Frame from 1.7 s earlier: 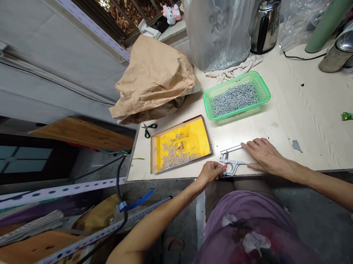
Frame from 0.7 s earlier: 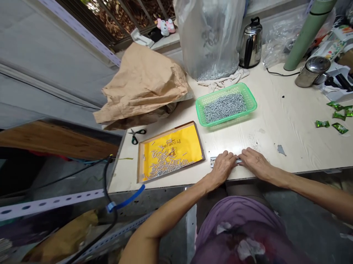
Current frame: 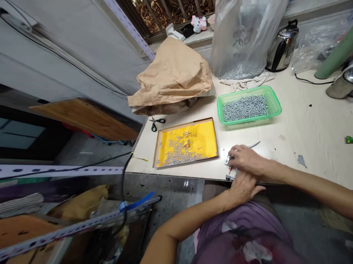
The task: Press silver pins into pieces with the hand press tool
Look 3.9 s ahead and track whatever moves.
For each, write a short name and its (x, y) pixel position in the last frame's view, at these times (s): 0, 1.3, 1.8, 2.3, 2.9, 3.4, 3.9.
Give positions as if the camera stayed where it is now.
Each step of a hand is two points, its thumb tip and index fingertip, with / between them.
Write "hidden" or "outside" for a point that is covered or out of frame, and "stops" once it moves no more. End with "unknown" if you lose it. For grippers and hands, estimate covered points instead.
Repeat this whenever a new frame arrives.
silver hand press pliers: (233, 167) (238, 163) (238, 164) (239, 165) (238, 165) (244, 165) (252, 165)
small silver pin: hidden (220, 158) (230, 168) (230, 173) (230, 172) hidden hidden
left hand: (265, 189)/(261, 172) (216, 158)/(218, 159) (230, 170)/(227, 174) (231, 173)/(224, 178) (232, 174)/(227, 176) (242, 173)/(242, 163) (252, 173)/(251, 162)
right hand: (235, 162)/(235, 164) (254, 172)/(251, 172) (260, 173)/(255, 176) (254, 172)/(252, 168) (249, 172)/(245, 148) (250, 169)/(244, 153) (260, 172)/(255, 161)

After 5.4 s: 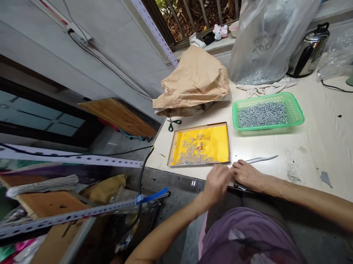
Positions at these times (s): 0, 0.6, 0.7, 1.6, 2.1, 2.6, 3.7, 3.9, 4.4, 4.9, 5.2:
silver hand press pliers: (247, 172) (249, 174) (249, 174) (250, 175) (251, 175) (250, 175) (250, 176) (250, 175) (249, 174) (261, 177) (264, 178)
left hand: (232, 177)/(236, 175) (227, 159)/(223, 160) (227, 158)/(224, 159) (241, 179)/(237, 180) (239, 182)/(237, 182) (240, 180)/(236, 180) (240, 181)/(236, 182) (239, 181)/(236, 182) (240, 182)/(236, 182) (257, 182)/(258, 171) (262, 182)/(261, 175)
right hand: (235, 175)/(236, 179) (261, 131)/(257, 128) (260, 149)/(256, 150) (270, 188)/(265, 190) (270, 189)/(265, 191) (275, 192)/(267, 194) (265, 189)/(264, 175) (265, 189)/(264, 159) (266, 186)/(264, 158) (269, 184)/(265, 173) (268, 182)/(265, 179)

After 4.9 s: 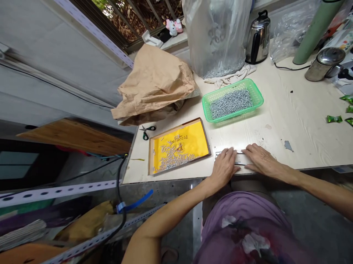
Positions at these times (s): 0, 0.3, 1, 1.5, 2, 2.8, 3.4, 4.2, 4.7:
silver hand press pliers: (238, 159) (240, 160) (227, 160) (226, 160) (221, 160) (228, 159) (229, 160) (228, 161) (239, 158)
left hand: (236, 165)/(235, 155) (241, 164)/(240, 158) (250, 176)/(250, 163) (257, 189)/(253, 176) (175, 143)/(178, 145) (219, 166)/(218, 168) (221, 167)/(218, 172) (220, 167)/(218, 169) (237, 165)/(241, 149)
right hand: (246, 163)/(241, 155) (245, 162)/(242, 160) (245, 146)/(244, 146) (218, 165)/(221, 167) (216, 112)/(212, 111) (242, 167)/(239, 168) (240, 166)/(238, 155) (241, 163)/(232, 150) (244, 165)/(242, 150)

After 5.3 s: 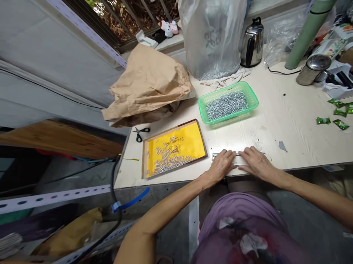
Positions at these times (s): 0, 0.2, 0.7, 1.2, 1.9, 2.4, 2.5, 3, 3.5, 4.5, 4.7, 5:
silver hand press pliers: (236, 160) (228, 159) (219, 165) (224, 161) (224, 161) (229, 156) stops
small silver pin: hidden hidden hidden hidden (194, 152) (220, 167) (222, 166) stops
left hand: (235, 164)/(236, 156) (240, 173)/(242, 161) (250, 186)/(247, 169) (226, 172)/(229, 167) (192, 152)/(194, 153) (219, 166)/(219, 169) (222, 166)/(221, 169) (227, 166)/(225, 172) (226, 166)/(224, 171) (227, 168)/(225, 172) (228, 167)/(225, 172) (224, 165)/(223, 166)
right hand: (239, 163)/(239, 156) (243, 158)/(239, 151) (224, 158)/(222, 158) (208, 145)/(209, 149) (237, 166)/(238, 168) (248, 154)/(244, 158) (248, 154)/(244, 158) (248, 155)/(244, 159) (248, 157)/(243, 161) (239, 161)/(231, 139) (240, 160)/(235, 144) (241, 159)/(241, 150)

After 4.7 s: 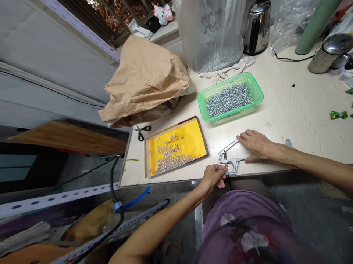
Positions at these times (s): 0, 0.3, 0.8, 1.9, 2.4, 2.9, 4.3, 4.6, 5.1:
silver hand press pliers: (232, 157) (232, 157) (241, 154) (231, 158) (229, 155) (224, 163) (231, 160) (230, 161) (242, 159)
small silver pin: hidden hidden hidden hidden hidden (195, 156) (223, 167) (222, 167) hidden
left hand: (230, 166)/(227, 171) (226, 164)/(225, 165) (241, 160)/(240, 149) (248, 175)/(246, 165) (186, 155)/(187, 157) (194, 157)/(195, 157) (223, 167)/(223, 171) (222, 166)/(221, 168) (243, 165)/(244, 149)
right hand: (244, 159)/(238, 141) (244, 158)/(244, 148) (248, 157)/(246, 150) (223, 167)/(224, 168) (216, 164)/(218, 166) (207, 130)/(205, 130) (244, 164)/(237, 144) (245, 163)/(236, 150) (248, 163)/(245, 151)

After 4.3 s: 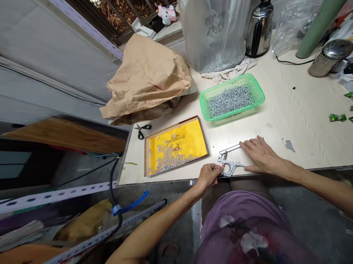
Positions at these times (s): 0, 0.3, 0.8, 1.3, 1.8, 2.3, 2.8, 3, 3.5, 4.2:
silver hand press pliers: (232, 160) (231, 161) (243, 159) (242, 157) (230, 158) (226, 157) (228, 161) (228, 161) (231, 160) (232, 160)
left hand: (223, 167)/(223, 171) (222, 166)/(221, 168) (243, 165)/(244, 150) (243, 161)/(242, 152) (259, 182)/(256, 164) (258, 184)/(255, 170) (175, 149)/(181, 147) (177, 150)/(180, 151) (225, 166)/(223, 169) (222, 168)/(218, 172)
right hand: (244, 165)/(238, 144) (245, 164)/(237, 151) (248, 163)/(245, 151) (247, 158)/(246, 154) (244, 139)/(244, 140) (213, 167)/(217, 169) (222, 93)/(216, 88) (236, 127)/(228, 126) (245, 166)/(247, 170) (245, 165)/(246, 171)

